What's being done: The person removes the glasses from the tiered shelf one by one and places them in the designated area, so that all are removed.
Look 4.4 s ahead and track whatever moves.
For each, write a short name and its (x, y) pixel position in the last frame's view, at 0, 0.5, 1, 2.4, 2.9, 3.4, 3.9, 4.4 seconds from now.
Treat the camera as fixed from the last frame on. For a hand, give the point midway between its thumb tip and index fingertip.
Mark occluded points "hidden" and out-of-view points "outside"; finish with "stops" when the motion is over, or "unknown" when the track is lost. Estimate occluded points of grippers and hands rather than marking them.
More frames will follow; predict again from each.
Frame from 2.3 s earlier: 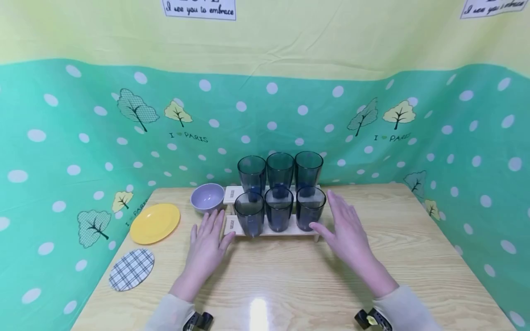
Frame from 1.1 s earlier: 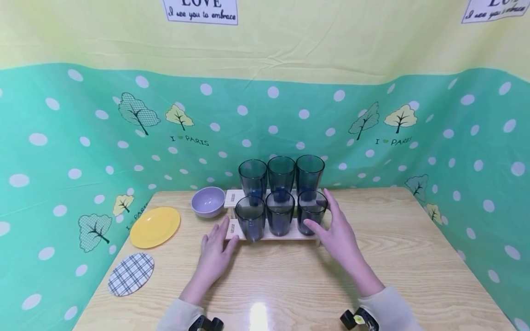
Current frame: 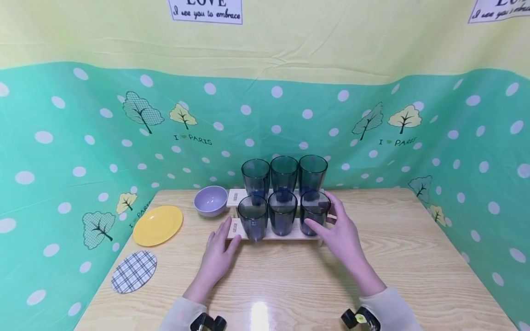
smoky grey drinking glass: (314, 213) (318, 215) (332, 214) (346, 201) (343, 202) stops
right hand: (314, 207) (318, 208) (334, 207) (350, 194) (346, 194) (344, 195) (344, 195) (351, 192)

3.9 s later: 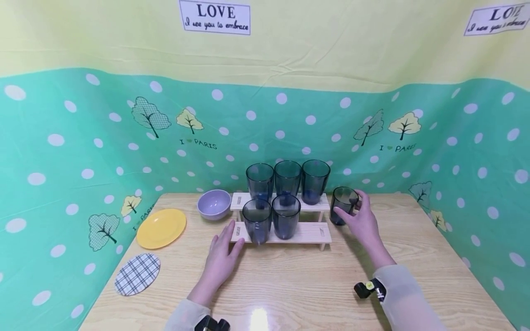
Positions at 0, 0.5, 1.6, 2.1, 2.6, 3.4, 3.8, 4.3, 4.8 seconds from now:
right hand: (346, 199) (353, 196) (318, 197) (298, 203) (288, 207) (284, 211) stops

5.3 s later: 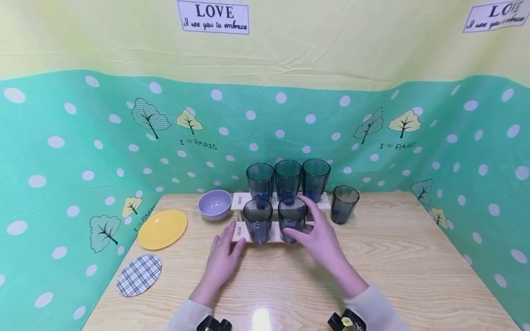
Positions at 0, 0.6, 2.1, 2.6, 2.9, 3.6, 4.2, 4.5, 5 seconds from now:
smoky grey drinking glass: (292, 221) (305, 221) (367, 213) (375, 212) (376, 210) (373, 205) (370, 204) stops
right hand: (290, 214) (305, 215) (370, 205) (380, 204) (381, 202) (378, 197) (375, 197) stops

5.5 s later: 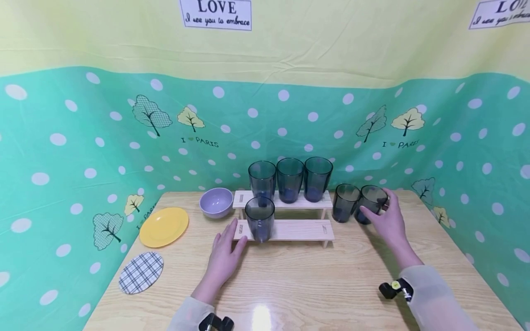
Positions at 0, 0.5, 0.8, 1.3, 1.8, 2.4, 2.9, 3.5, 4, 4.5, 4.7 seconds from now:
right hand: (374, 197) (374, 197) (377, 194) (362, 189) (328, 195) (286, 205) (265, 210) (260, 214) (259, 215) (260, 218) (263, 219)

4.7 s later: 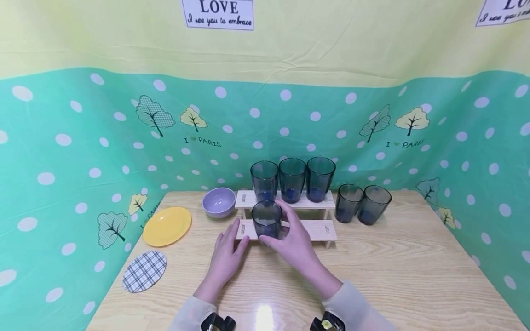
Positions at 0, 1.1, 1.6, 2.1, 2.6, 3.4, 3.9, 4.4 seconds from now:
smoky grey drinking glass: (267, 222) (316, 225) (344, 221) (372, 218) (395, 215) (408, 209) (403, 208) (400, 206)
right hand: (265, 219) (315, 221) (346, 216) (376, 212) (397, 208) (414, 201) (410, 200) (406, 198)

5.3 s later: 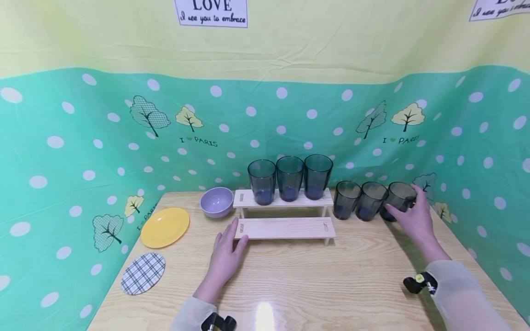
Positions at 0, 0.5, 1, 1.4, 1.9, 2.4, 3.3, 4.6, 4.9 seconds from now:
right hand: (402, 194) (402, 194) (402, 193) (407, 188) (395, 174) (364, 167) (324, 163) (317, 165) (318, 166)

